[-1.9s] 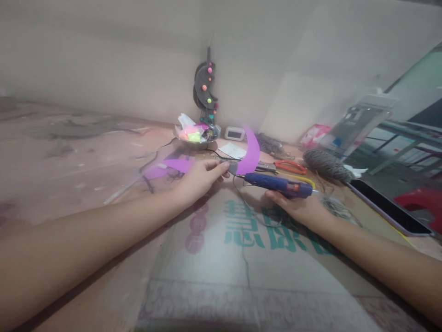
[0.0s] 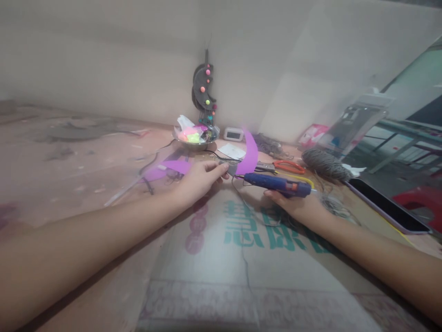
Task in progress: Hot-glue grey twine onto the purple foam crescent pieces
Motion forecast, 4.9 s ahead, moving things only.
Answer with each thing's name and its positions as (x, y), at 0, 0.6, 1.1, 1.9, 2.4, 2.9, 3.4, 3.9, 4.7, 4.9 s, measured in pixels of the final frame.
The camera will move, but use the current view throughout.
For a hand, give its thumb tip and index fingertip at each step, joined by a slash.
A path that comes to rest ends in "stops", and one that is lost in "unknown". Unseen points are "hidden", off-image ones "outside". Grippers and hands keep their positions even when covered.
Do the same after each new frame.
purple foam crescent with twine-wrapped tip: (251, 156) (254, 154) (256, 154) (257, 155) (257, 156) (260, 153) (255, 154) stops
blue hot glue gun: (280, 184) (279, 184) (280, 182) (282, 180) (283, 180) (290, 180) (280, 186) stops
right hand: (266, 189)/(268, 188) (266, 189)/(267, 188) (266, 187)/(268, 186) (269, 185)/(272, 188) (269, 183)/(274, 181) (272, 183)/(272, 189) (267, 191)/(268, 189) (265, 194)/(271, 197) stops

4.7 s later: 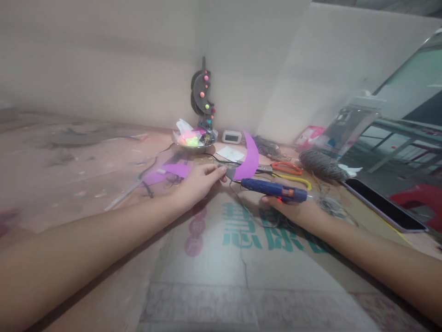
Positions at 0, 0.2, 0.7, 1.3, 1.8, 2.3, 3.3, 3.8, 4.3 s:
purple foam crescent with twine-wrapped tip: (251, 159) (252, 159) (253, 158) (253, 159) (253, 159) (254, 158) (256, 165) (262, 162) (249, 155)
blue hot glue gun: (276, 190) (276, 189) (277, 189) (278, 188) (279, 186) (280, 184) (312, 142) (247, 136) (245, 138)
left hand: (227, 168)/(224, 182) (227, 168)/(223, 182) (228, 168)/(223, 183) (228, 168)/(224, 182) (228, 168)/(223, 183) (228, 169)/(224, 183) (231, 173)/(226, 185) (233, 177)/(227, 185) (227, 167)/(226, 178)
right hand: (264, 195)/(270, 198) (264, 195)/(270, 198) (264, 195)/(265, 192) (263, 194)/(266, 193) (264, 191)/(268, 191) (266, 190)/(267, 187) (297, 148)/(288, 162) (246, 144)/(246, 143) unknown

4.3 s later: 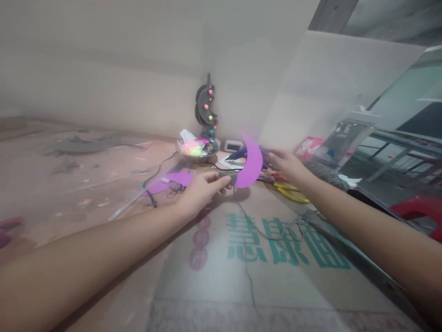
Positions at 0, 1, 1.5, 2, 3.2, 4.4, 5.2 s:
purple foam crescent with twine-wrapped tip: (253, 166) (259, 185) (257, 182) (252, 163) (263, 200) (293, 208) (277, 195)
grey twine strand: (242, 207) (248, 182) (253, 178) (244, 194) (254, 192) (263, 192) (245, 193)
left hand: (231, 178)/(229, 188) (237, 188)/(234, 197) (236, 186)/(231, 196) (231, 176)/(227, 187) (241, 197)/(236, 208) (247, 209)/(242, 217) (241, 191)/(239, 189)

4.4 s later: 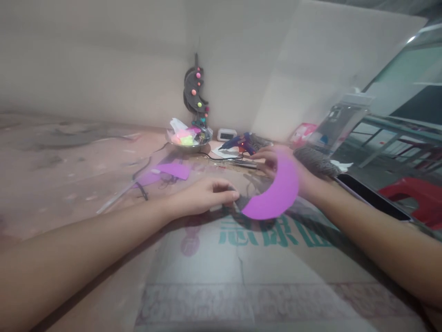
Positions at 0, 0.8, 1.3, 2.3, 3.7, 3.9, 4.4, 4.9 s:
purple foam crescent with twine-wrapped tip: (283, 192) (268, 181) (271, 188) (257, 169) (236, 157) (235, 158) (242, 153) (239, 156)
grey twine strand: (255, 178) (237, 180) (238, 180) (251, 199) (253, 208) stops
left hand: (238, 196)/(234, 204) (233, 178)/(231, 177) (229, 181)/(234, 181) (227, 179)/(225, 167) (235, 183)/(230, 191) (233, 183)/(229, 193) (233, 182)/(231, 189) (234, 185)/(230, 192)
right hand: (257, 165)/(251, 161) (240, 182)/(238, 185) (239, 180)/(240, 184) (246, 183)/(240, 168) (241, 182)/(243, 192) (240, 183)/(243, 195) (241, 179)/(247, 192) (239, 183)/(242, 193)

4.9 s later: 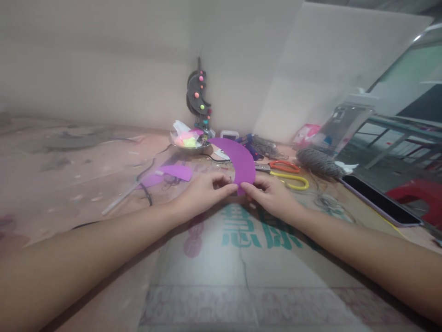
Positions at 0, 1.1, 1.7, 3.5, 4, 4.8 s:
purple foam crescent with twine-wrapped tip: (241, 158) (242, 157) (249, 152) (232, 144) (231, 139) (228, 144)
grey twine strand: (256, 210) (255, 210) (254, 203) (254, 189) (252, 189) (249, 188)
left hand: (236, 186)/(232, 193) (235, 187)/(233, 194) (228, 170)/(231, 181) (229, 177)/(229, 189) (227, 175)/(228, 184) (230, 177)/(231, 191)
right hand: (242, 185)/(244, 195) (242, 184)/(246, 196) (245, 176)/(253, 192) (263, 159)/(258, 159) unknown

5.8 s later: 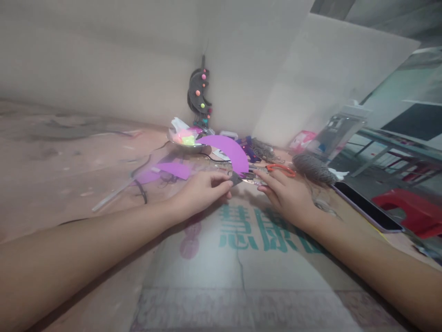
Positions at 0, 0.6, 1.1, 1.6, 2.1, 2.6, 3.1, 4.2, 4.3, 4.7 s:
purple foam crescent with twine-wrapped tip: (232, 149) (233, 150) (234, 150) (234, 150) (235, 150) (234, 150) (236, 152) (245, 144) (245, 146) (260, 165)
left hand: (231, 184)/(229, 197) (232, 185)/(230, 197) (233, 186)/(231, 198) (233, 186)/(230, 197) (234, 186)/(232, 196) (233, 186)/(233, 196) (232, 184)/(232, 193) (230, 179)/(233, 183) (231, 179)/(233, 182) (231, 178)/(235, 174)

